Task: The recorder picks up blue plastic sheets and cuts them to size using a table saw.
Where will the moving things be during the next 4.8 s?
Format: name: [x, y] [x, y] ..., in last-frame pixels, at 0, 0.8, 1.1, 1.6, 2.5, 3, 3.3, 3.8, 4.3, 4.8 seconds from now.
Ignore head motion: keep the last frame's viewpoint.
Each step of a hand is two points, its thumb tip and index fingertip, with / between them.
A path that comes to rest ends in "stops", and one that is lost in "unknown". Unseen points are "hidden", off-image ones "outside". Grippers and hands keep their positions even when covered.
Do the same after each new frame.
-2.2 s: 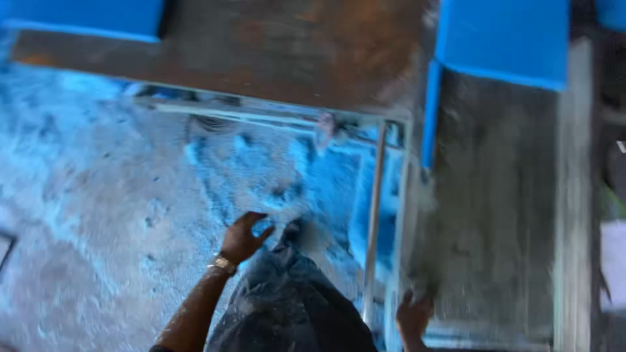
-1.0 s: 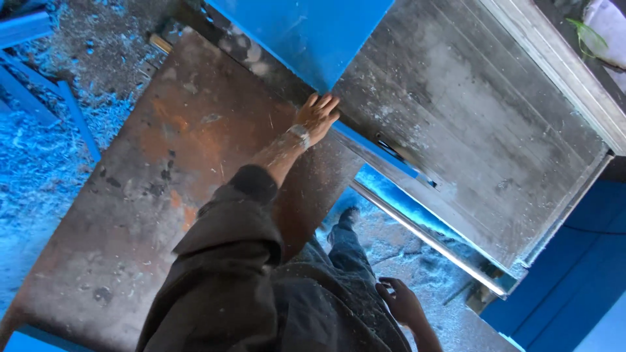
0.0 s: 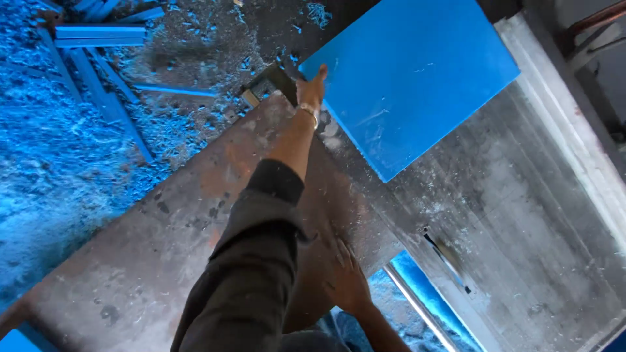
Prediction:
square blue plastic sheet: [409, 78] [305, 208] [190, 345] outside outside outside outside outside outside outside
left hand: [325, 64]/[303, 76] [233, 263]/[230, 262] outside outside outside outside outside outside outside outside
right hand: [322, 279]/[331, 245] [376, 281]/[394, 269] outside/[263, 343] outside outside outside/[143, 345] outside/[126, 333] outside outside outside

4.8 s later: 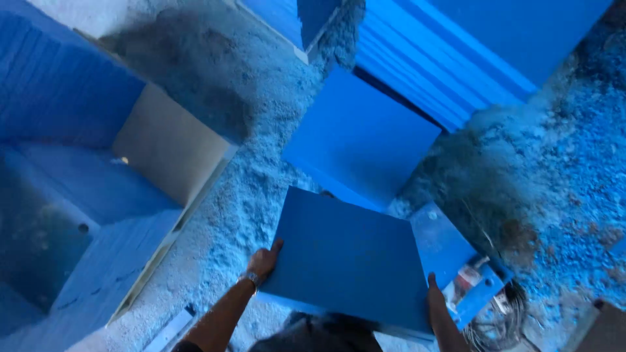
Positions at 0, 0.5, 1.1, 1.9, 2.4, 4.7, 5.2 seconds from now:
square blue plastic sheet: [348, 262] [365, 147] [364, 138] [364, 138] [364, 138] hidden hidden
left hand: [277, 242]/[278, 235] [303, 129]/[299, 142] [292, 161]/[288, 161] [314, 185]/[311, 185] [430, 228]/[421, 222] unknown
right hand: [432, 271]/[424, 279] [421, 204]/[420, 207] [359, 229]/[357, 240] [366, 325]/[357, 322] outside unknown

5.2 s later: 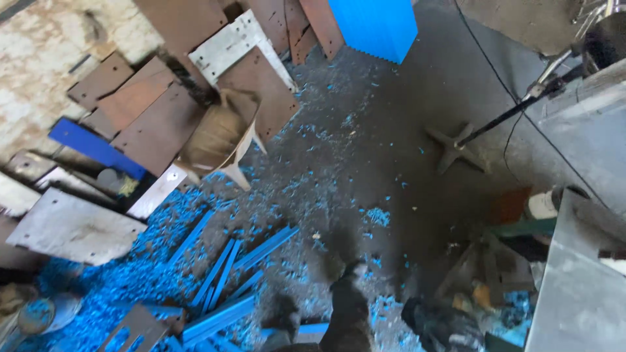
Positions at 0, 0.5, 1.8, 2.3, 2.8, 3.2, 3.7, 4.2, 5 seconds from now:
long blue plastic sheet: [399, 27] [399, 27] [399, 27] [399, 27] [375, 7] [360, 2] outside outside [431, 10]

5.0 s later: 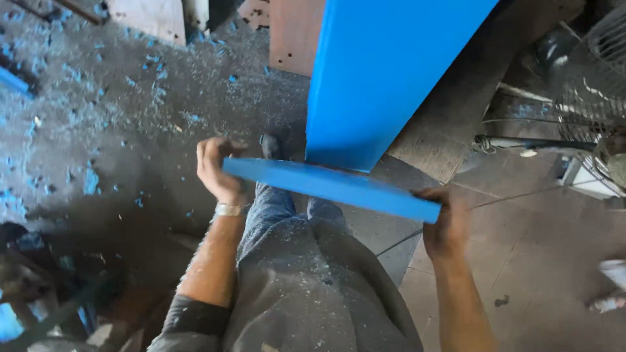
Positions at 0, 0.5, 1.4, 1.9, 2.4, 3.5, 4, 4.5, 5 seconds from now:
long blue plastic sheet: [331, 188] [307, 223] [313, 80] outside outside outside outside outside outside
left hand: [216, 146]/[228, 145] [161, 226]/[198, 222] [265, 64]/[289, 73] outside unknown
right hand: [442, 198]/[427, 191] [360, 200]/[365, 208] [242, 64]/[243, 67] outside outside outside outside outside outside

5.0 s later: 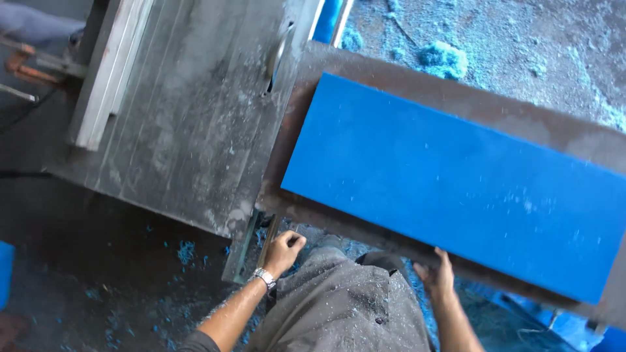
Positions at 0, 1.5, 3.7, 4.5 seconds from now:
long blue plastic sheet: [458, 186] [458, 186] [458, 186] outside
rusty metal sliding saw table: [469, 108] outside outside outside
left hand: [305, 239]/[301, 239] outside outside outside
right hand: [439, 249]/[429, 251] outside unknown

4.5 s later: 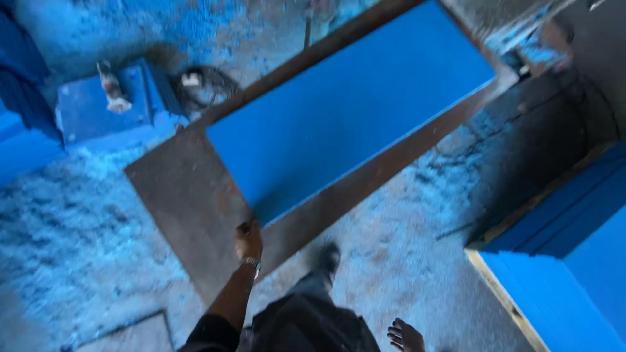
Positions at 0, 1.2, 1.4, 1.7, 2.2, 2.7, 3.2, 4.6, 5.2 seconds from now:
long blue plastic sheet: [347, 115] [345, 115] [370, 93] [398, 54] [381, 66] [386, 46] [381, 56] [392, 23] [388, 16]
right hand: [393, 323]/[388, 327] [420, 123]/[424, 132] [441, 94]/[444, 107] [463, 58]/[466, 79] [464, 0]/[475, 7] outside [490, 7]/[497, 18] outside [467, 27]/outside

